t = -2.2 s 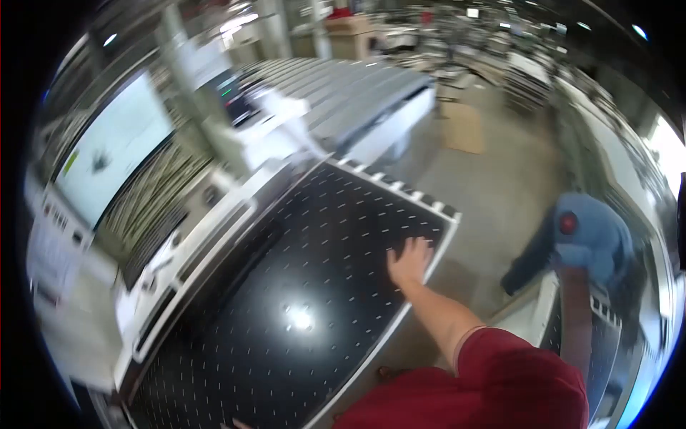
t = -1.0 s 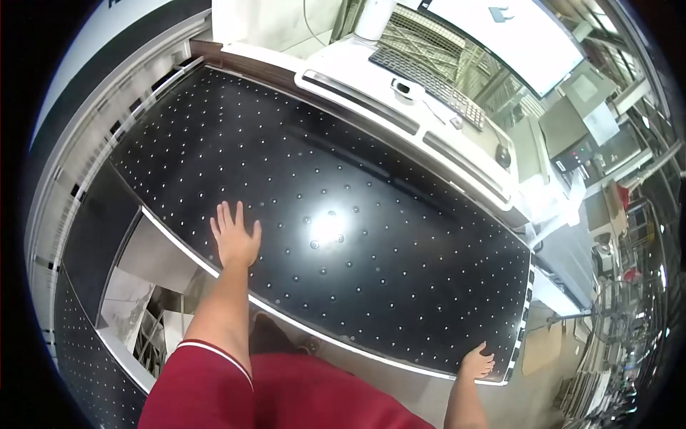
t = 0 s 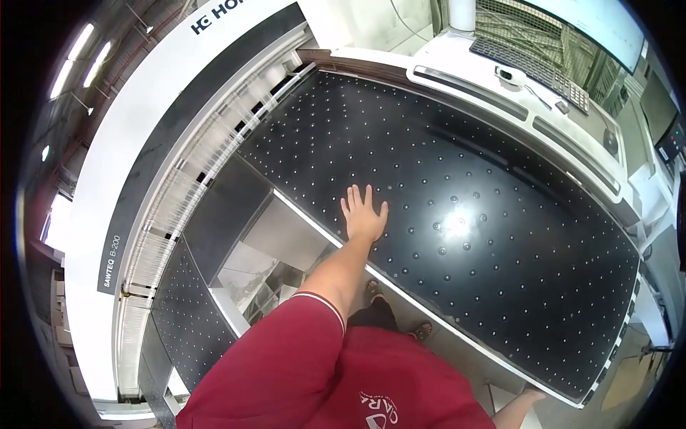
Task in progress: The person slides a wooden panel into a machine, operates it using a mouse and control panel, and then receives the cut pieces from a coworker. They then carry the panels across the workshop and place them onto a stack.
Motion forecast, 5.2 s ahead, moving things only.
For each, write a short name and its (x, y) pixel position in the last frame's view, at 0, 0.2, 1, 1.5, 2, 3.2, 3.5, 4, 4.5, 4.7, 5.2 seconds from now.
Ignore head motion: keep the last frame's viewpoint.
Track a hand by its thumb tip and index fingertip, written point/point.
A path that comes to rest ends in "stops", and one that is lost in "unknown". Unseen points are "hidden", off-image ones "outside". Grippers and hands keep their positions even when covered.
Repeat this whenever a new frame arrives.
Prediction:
wide brown woodgrain panel: hidden hidden (248, 164) (248, 164) (248, 164) (248, 164) (248, 164) (251, 179) (255, 223) (259, 268) (271, 327)
thin wooden offcut strip: hidden hidden hidden (240, 161) (248, 171) (144, 334) hidden hidden hidden hidden hidden
right hand: (562, 396)/(550, 405) (563, 397)/(552, 407) (570, 391)/(567, 401) (498, 259)/(517, 254) (451, 212)/(471, 202) (163, 316)/(166, 311) (204, 243)/(205, 238) (235, 168)/(239, 149) (251, 212)/(241, 191) (255, 227)/(241, 214) (252, 287)/(231, 281)

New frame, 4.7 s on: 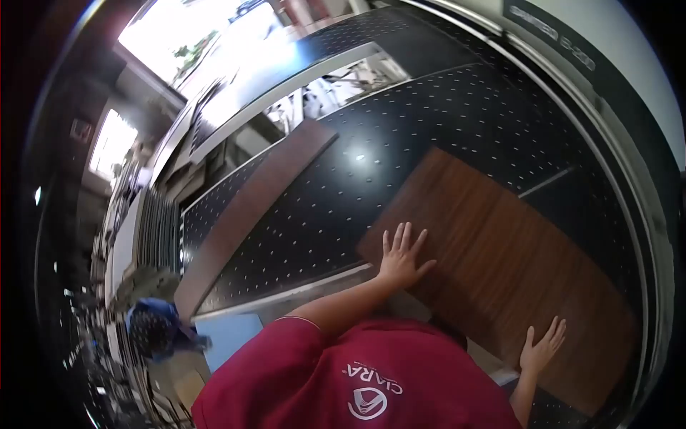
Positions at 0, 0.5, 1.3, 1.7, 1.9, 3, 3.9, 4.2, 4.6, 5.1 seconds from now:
wide brown woodgrain panel: (504, 268) (421, 266) (296, 287) (268, 289) (275, 281) (223, 282) (208, 252) (209, 248) (209, 249) (203, 309)
narrow brown woodgrain panel: (252, 204) (252, 204) (252, 204) (252, 204) (252, 204) (247, 210) (241, 186) (244, 182) (246, 181) (228, 207)
left hand: (432, 262)/(420, 229) (305, 309)/(278, 297) (242, 363)/(237, 368) (224, 374)/(223, 380) (214, 372)/(214, 378) (272, 315)/(248, 291) (241, 304)/(224, 279) (241, 304)/(225, 279) (238, 304)/(225, 279) (261, 367)/(245, 370)
right hand: (535, 328)/(559, 316) (478, 299)/(497, 275) (339, 287)/(336, 254) (285, 301)/(277, 271) unknown

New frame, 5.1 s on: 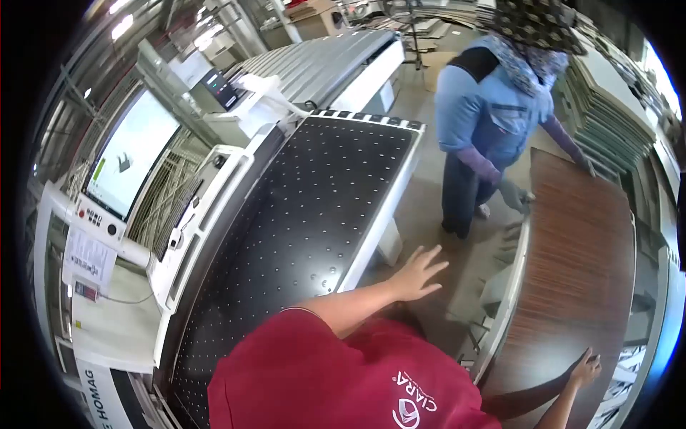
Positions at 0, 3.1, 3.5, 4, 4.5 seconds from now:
narrow brown woodgrain panel: (606, 290) (565, 279) stops

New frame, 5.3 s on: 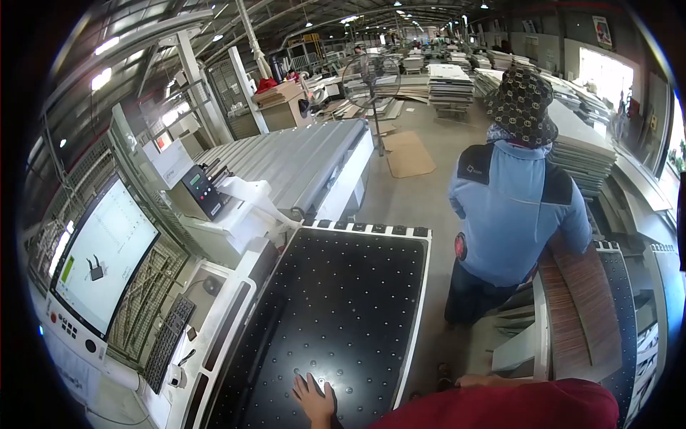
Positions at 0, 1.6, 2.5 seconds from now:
left hand: (328, 386)/(307, 376) (335, 338)/(321, 338) (389, 231)/(376, 226)
right hand: (456, 392)/(456, 388) (476, 287)/(478, 282) (531, 253)/(541, 254)

